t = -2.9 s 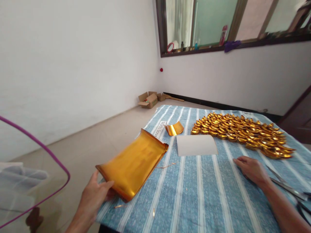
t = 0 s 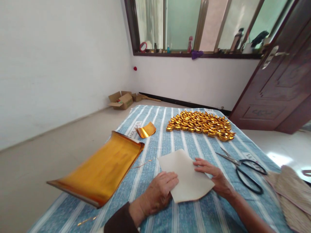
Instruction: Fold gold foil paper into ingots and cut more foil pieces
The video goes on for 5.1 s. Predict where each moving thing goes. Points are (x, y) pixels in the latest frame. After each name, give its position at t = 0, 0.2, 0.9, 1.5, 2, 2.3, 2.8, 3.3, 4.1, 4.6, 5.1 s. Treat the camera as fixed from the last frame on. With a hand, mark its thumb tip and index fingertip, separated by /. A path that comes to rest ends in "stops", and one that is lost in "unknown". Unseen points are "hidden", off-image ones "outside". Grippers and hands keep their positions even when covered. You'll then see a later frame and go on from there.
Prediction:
white-backed gold foil sheet: (185, 175) (184, 176) (177, 164) (174, 164) (173, 164) (172, 164) (171, 165) (171, 166) (171, 165) (172, 165) (174, 164)
left hand: (174, 188)/(181, 183) (173, 189)/(179, 185) (169, 172)/(171, 160) (186, 191)/(183, 171) (188, 191)/(182, 173) (189, 190)/(182, 171) (188, 191)/(182, 170) (187, 191)/(182, 171) (187, 194)/(182, 171) (180, 179)/(181, 171) (174, 174)/(177, 165)
right hand: (198, 179)/(195, 170) (198, 183)/(195, 179) (188, 162)/(189, 166) (187, 162)/(189, 156) (186, 160)/(188, 165) (184, 161)/(181, 160) (183, 163)/(180, 161) (183, 163)/(181, 162) (182, 165)/(180, 162) (183, 173)/(181, 161) (182, 174)/(180, 160)

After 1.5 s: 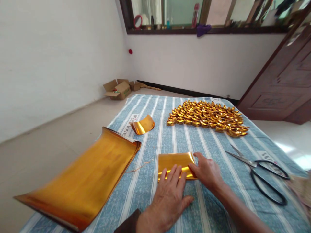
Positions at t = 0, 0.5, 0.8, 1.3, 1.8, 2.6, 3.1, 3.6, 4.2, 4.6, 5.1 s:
left hand: (191, 200)/(186, 174) (194, 200)/(186, 177) (194, 200)/(186, 176) (193, 201)/(186, 174) (193, 201)/(186, 175) (192, 205)/(186, 175) (184, 187)/(185, 175) (176, 179)/(179, 168) (162, 183)/(172, 170) (159, 183)/(172, 173) (180, 174)/(187, 165)
right hand: (192, 163)/(193, 156) (190, 162)/(192, 167) (188, 164)/(184, 161) (188, 166)/(184, 162) (187, 166)/(184, 163) (186, 168)/(183, 163) (187, 176)/(184, 162) (185, 178)/(184, 161) (195, 179)/(186, 164) (201, 178)/(191, 162) (245, 166)/(247, 165)

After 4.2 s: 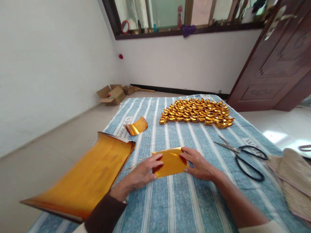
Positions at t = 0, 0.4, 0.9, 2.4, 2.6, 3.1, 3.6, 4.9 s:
white-backed gold foil sheet: (170, 162) (170, 162) (169, 158) (173, 154) (171, 155) (169, 157) (172, 152) (172, 152)
black-handled scissors: (238, 152) (238, 152) (235, 149) (207, 160) (206, 161) (204, 161) (202, 158) (200, 157)
left hand: (156, 176)/(165, 164) (153, 176)/(165, 166) (172, 166)/(178, 158) (170, 158)/(175, 145) (173, 166)/(183, 156) (179, 168)/(182, 157) (183, 161)/(184, 151) (184, 161)/(184, 151)
right hand: (187, 170)/(177, 158) (193, 168)/(183, 156) (230, 153)/(232, 153) (219, 170)/(220, 171) (217, 169)/(217, 171) (213, 168)/(214, 171) (212, 164)/(213, 167) (204, 161)/(208, 168)

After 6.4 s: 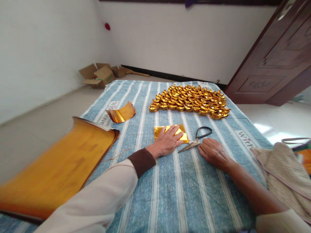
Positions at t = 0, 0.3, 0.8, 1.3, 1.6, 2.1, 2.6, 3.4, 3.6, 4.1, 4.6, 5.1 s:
black-handled scissors: (197, 142) (196, 148) (193, 149) (192, 153) (190, 150) (184, 145) (178, 146) (171, 155) (171, 159) (167, 161) (161, 164) (161, 169)
left hand: (183, 142)/(184, 134) (183, 141)/(184, 135) (183, 141)/(184, 134) (181, 140)/(184, 132) (175, 140)/(179, 135) (172, 140)/(175, 136) stops
right hand: (200, 146)/(203, 153) (203, 151)/(206, 158) (196, 147)/(199, 153) (197, 151)/(201, 158) (197, 150)/(201, 157) (196, 149)/(200, 156) (191, 148)/(195, 154) (189, 152)/(192, 158) (191, 154)/(194, 160) (188, 155)/(191, 161) (183, 154)/(186, 160) (181, 155)/(185, 161)

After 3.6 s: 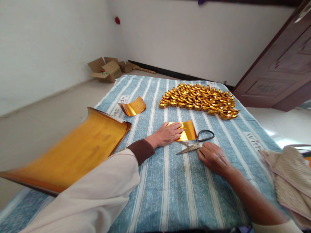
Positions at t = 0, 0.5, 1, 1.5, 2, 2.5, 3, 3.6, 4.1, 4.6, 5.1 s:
white-backed gold foil sheet: (182, 131) (182, 131) (181, 131) (181, 131) (181, 131) (173, 130) (163, 132) (165, 137) (156, 145) (163, 142) (166, 139)
small white-backed gold foil piece: hidden hidden hidden hidden hidden (190, 130) (182, 132) (175, 151) (168, 137) stops
black-handled scissors: (196, 146) (194, 146) (190, 145) (189, 147) (199, 151) (229, 141) (228, 146) stops
left hand: (180, 135)/(184, 131) (180, 135)/(184, 132) (180, 135)/(184, 131) (180, 135)/(184, 131) (179, 135)/(183, 133) (173, 138)/(175, 131) (164, 141)/(166, 133) (160, 137)/(166, 131) (150, 128)/(154, 127) (153, 132)/(150, 124) (150, 138)/(151, 123)
right hand: (199, 149)/(201, 155) (196, 150)/(198, 156) (192, 149)/(194, 155) (190, 150)/(192, 156) (202, 155)/(203, 163) (221, 141)/(225, 144) (197, 138)/(195, 141) (185, 134)/(182, 138) (176, 127)/(171, 130) (168, 121)/(165, 119) (176, 134)/(174, 133)

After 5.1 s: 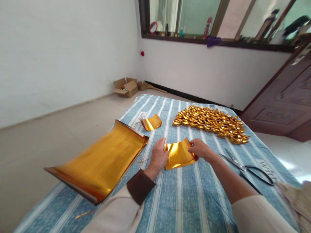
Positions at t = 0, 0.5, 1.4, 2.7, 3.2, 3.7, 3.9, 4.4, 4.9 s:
white-backed gold foil sheet: (180, 155) (178, 152) (152, 119) (151, 125) stops
small white-backed gold foil piece: (180, 154) (178, 151) (152, 118) (151, 125) stops
large gold foil sheet: (104, 160) (104, 160) (104, 160) (104, 160) (109, 161) (110, 159) (110, 158) (163, 172) (189, 180)
left hand: (165, 152)/(167, 139) (165, 150)/(164, 139) (141, 118)/(142, 114) (82, 200)/(108, 178) (85, 204)/(89, 211) unknown
right hand: (189, 152)/(187, 151) (185, 150)/(184, 147) (184, 147)/(183, 145) (185, 150)/(184, 148) (185, 151)/(184, 148) (185, 151)/(184, 148) (183, 153)/(182, 149) (184, 193)/(180, 197) (216, 177)/(206, 175)

